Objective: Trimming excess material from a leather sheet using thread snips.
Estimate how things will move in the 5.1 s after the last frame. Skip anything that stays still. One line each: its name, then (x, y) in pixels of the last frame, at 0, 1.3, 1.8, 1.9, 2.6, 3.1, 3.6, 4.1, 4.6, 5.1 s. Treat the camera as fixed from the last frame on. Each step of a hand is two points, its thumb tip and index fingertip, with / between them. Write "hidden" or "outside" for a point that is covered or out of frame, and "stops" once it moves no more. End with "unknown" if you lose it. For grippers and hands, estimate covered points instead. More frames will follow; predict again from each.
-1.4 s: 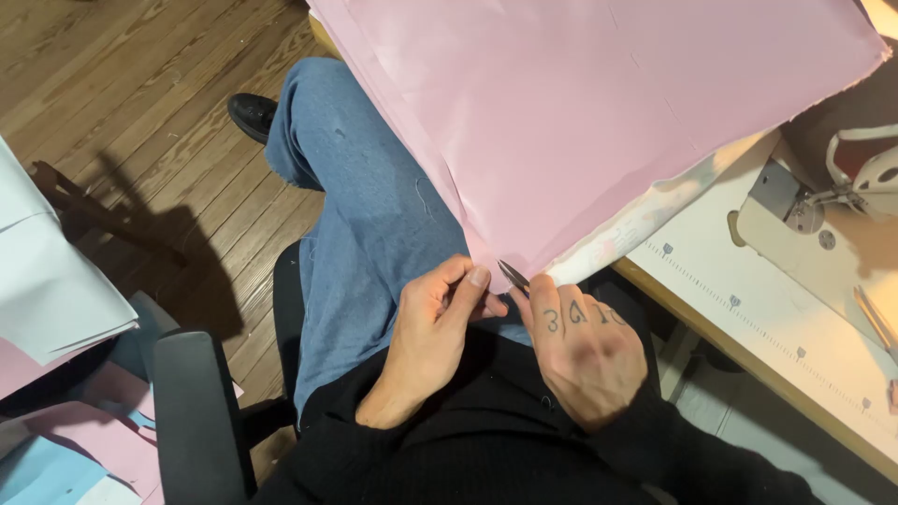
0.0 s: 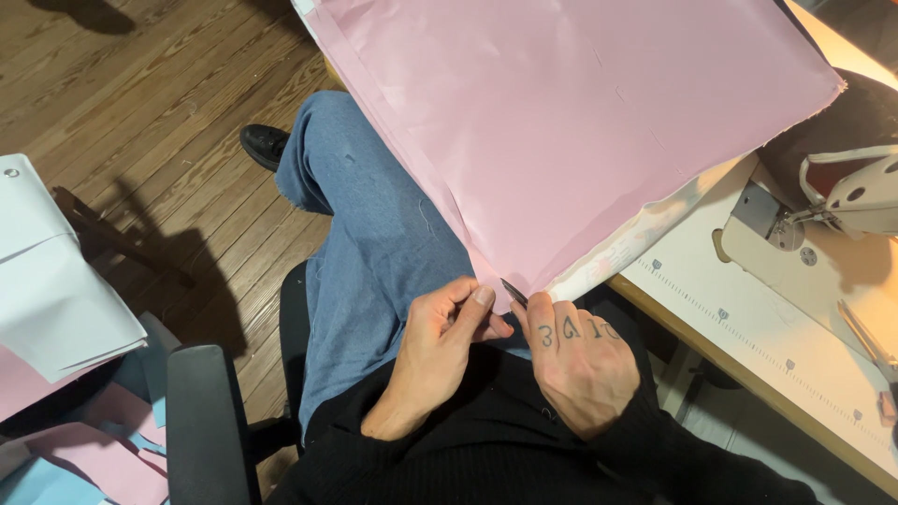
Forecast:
pink leather sheet with white printed backing: (575, 98) (565, 72) (587, 134) (584, 138) (558, 134) (554, 121) (557, 119) (560, 118) (553, 119) (559, 108)
blue-handled thread snips: (519, 296) (562, 105) (502, 327) (518, 323) (522, 306) (516, 302) (511, 300) (524, 314) (524, 310) (554, 148)
left hand: (487, 290)/(503, 313) (461, 244)/(471, 264) (479, 283)/(478, 298) (477, 287)/(477, 296) (484, 294)/(484, 299) (479, 292)/(483, 297) (481, 289)/(488, 297) (485, 294)/(486, 304) (482, 297)/(481, 307) (482, 291)/(471, 297)
right hand: (517, 313)/(545, 293) (556, 110)/(575, 110) (522, 329)/(516, 365) (526, 321)/(518, 355) (539, 309)/(533, 347) (531, 306)/(524, 337) (524, 305)/(522, 338) (538, 312)/(532, 347) (532, 306)/(527, 340) (549, 162)/(538, 171)

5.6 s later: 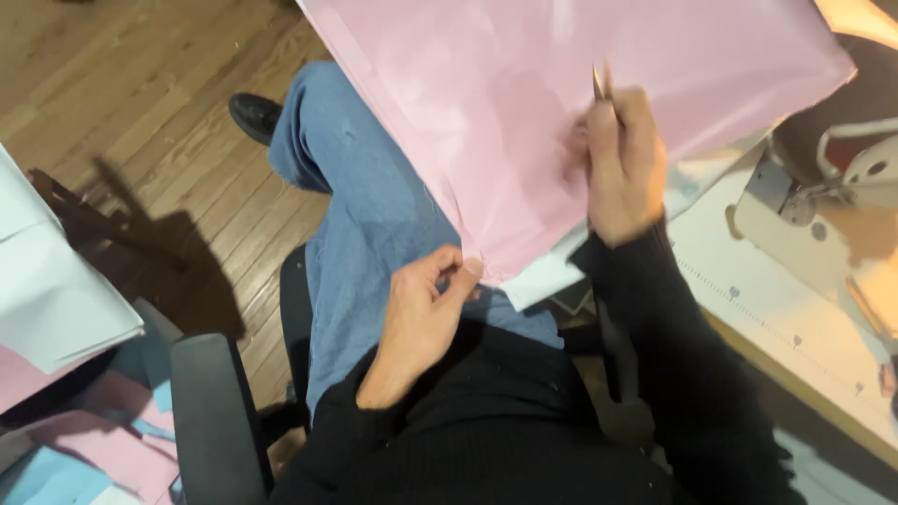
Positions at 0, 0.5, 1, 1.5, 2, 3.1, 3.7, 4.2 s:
pink leather sheet with white printed backing: (561, 77) (577, 82) (578, 75) (568, 62) (572, 69) (594, 68) (583, 73) (593, 78)
blue-handled thread snips: (602, 91) (517, 281) (511, 271) (504, 275) (500, 272) (543, 52) (512, 283) (507, 283)
left hand: (479, 262)/(478, 275) (483, 259)/(477, 270) (483, 264)/(485, 275) (479, 262)/(488, 276) (485, 266)/(490, 280) (449, 234)/(452, 246) (474, 258)/(480, 270) (476, 264)/(486, 277)
right hand: (600, 107)/(586, 123) (527, 281)/(516, 315) (526, 271)/(514, 302) (518, 271)/(506, 301) (515, 276)/(506, 302) (538, 56)/(539, 78) (510, 294)/(549, 283) (506, 293)/(544, 292)

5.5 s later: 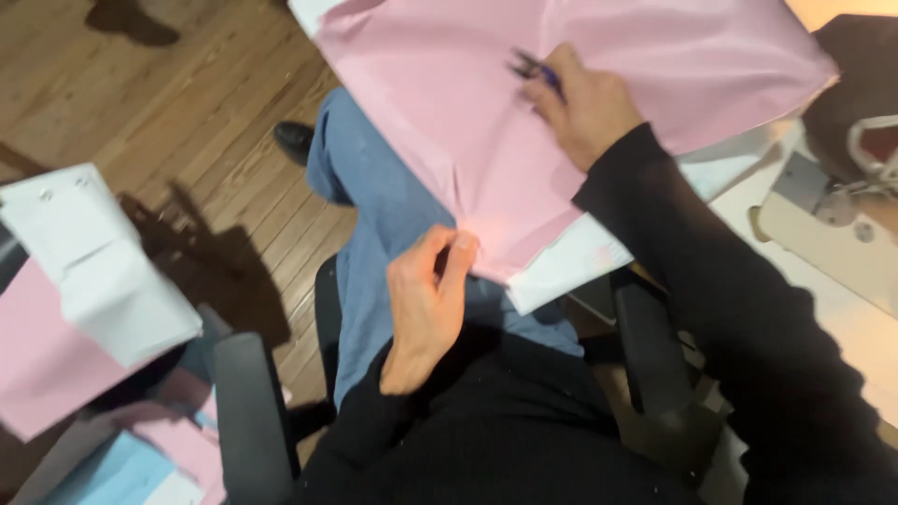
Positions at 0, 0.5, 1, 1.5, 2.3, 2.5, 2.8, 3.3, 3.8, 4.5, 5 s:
pink leather sheet with white printed backing: (561, 84) (563, 101) (571, 105) (569, 102) (569, 69) (557, 65) (567, 92) (566, 97) (571, 90) (569, 93) (560, 97)
blue-handled thread snips: (537, 70) (520, 279) (513, 285) (510, 289) (555, 32) (542, 35) (547, 124) (541, 266) (525, 261) (525, 269) (577, 119)
left hand: (468, 236)/(465, 247) (477, 264)/(484, 285) (483, 269)/(490, 294) (482, 272)/(493, 291) (479, 177)/(471, 194) (461, 211)/(472, 232) (497, 250)/(502, 264) (497, 253)/(503, 261) (503, 261)/(509, 269) (504, 267)/(511, 277) (492, 237)/(471, 266)
right hand: (526, 94)/(548, 85) (520, 287)/(550, 274) (511, 296)/(543, 291) (512, 302)/(541, 300) (541, 44)/(564, 39) (530, 48)/(554, 43) (544, 154)/(568, 130) (537, 276)/(581, 275) (528, 270)/(563, 265) (527, 278)/(562, 270) (561, 155)/(591, 133)

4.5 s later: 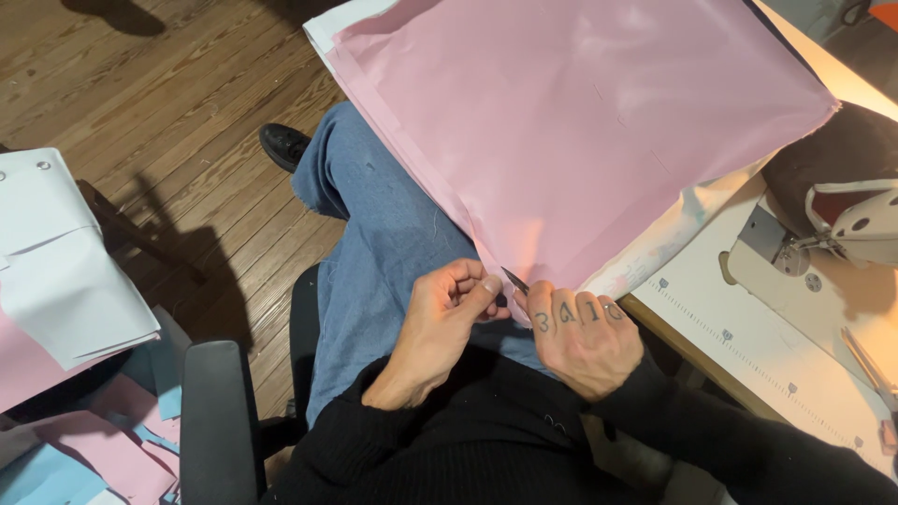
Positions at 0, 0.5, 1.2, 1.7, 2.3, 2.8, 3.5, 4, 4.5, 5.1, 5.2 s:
blue-handled thread snips: (518, 283) (585, 139) (539, 71) (536, 281) (519, 279) (518, 277) (562, 248) (540, 96) (549, 172) (515, 255) (515, 255)
left hand: (495, 279)/(501, 290) (487, 248)/(462, 276) (470, 214)/(472, 245) (487, 253)/(488, 269) (494, 258)/(499, 285) (490, 260)/(499, 283) (490, 258)/(493, 284) (472, 225)/(456, 249) (476, 239)/(481, 270) (485, 237)/(492, 269) (488, 238)/(495, 270)
right hand: (519, 292)/(555, 287) (566, 173)/(596, 154) (529, 87)/(552, 80) (536, 291)/(565, 275) (524, 291)/(552, 273) (523, 285)/(551, 275) (560, 277)/(591, 249) (530, 106)/(549, 102) (545, 192)/(572, 173) (514, 267)/(546, 263) (514, 265)/(548, 265)

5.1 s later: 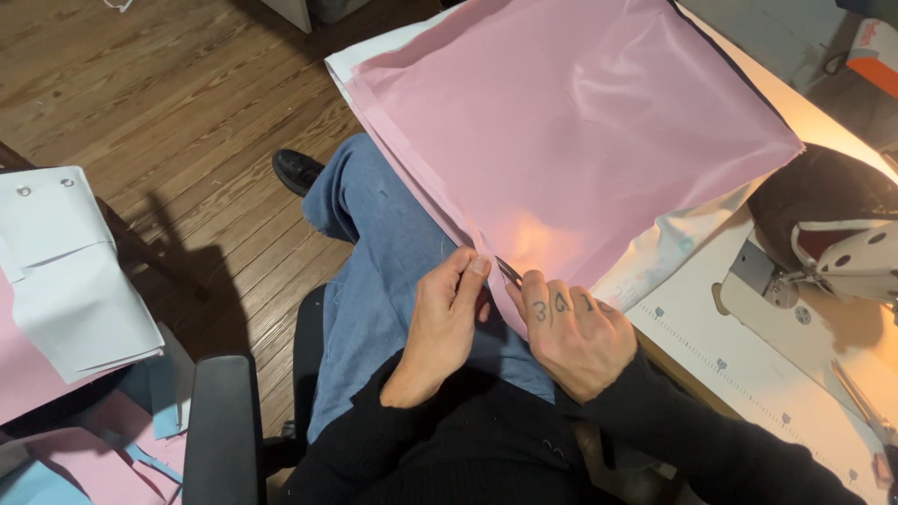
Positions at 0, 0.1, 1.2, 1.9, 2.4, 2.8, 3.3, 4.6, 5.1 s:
pink leather sheet with white printed backing: (568, 140) (571, 141) (567, 137) (569, 155) (586, 156) (584, 144) (587, 147) (569, 158) (565, 152)
blue-handled thread snips: (512, 275) (512, 275) (535, 245) (504, 110) (519, 271) (512, 272) (511, 275) (485, 295) (480, 290)
left hand: (483, 256)/(489, 288) (486, 257)/(492, 288) (475, 264)/(481, 290) (457, 250)/(466, 276) (482, 253)/(489, 274) (484, 258)/(486, 282) (486, 261)/(493, 282) (458, 279)/(471, 290) (455, 279)/(468, 290)
right hand: (510, 286)/(541, 284) (510, 285)/(543, 285) (546, 266)/(554, 248) (494, 118)/(515, 112) (518, 285)/(551, 274) (513, 281)/(545, 273) (516, 284)/(548, 276) (498, 289)/(487, 326) (495, 292)/(489, 327)

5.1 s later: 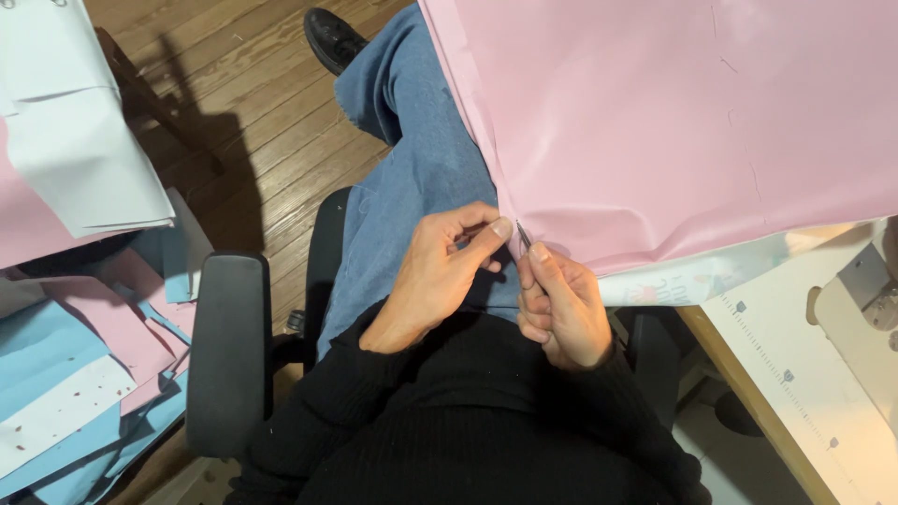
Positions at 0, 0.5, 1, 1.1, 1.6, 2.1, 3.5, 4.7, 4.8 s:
pink leather sheet with white printed backing: (688, 91) (686, 92) (680, 85) (684, 83) (689, 89) (713, 100) (686, 91) stops
blue-handled thread snips: (526, 240) (518, 242) (518, 238) (516, 237) (520, 245) (597, 110) (511, 226) stops
left hand: (508, 223)/(518, 237) (503, 223)/(509, 238) (499, 220)/(509, 237) (498, 220)/(509, 235) (502, 214)/(494, 223) (504, 214)/(500, 218) (496, 205)/(506, 216) stops
right hand: (542, 246)/(527, 283) (540, 247)/(526, 283) (535, 238)/(522, 274) (532, 239)/(522, 274) (538, 241)/(520, 280) (597, 111)/(585, 126) (526, 227)/(514, 264) stops

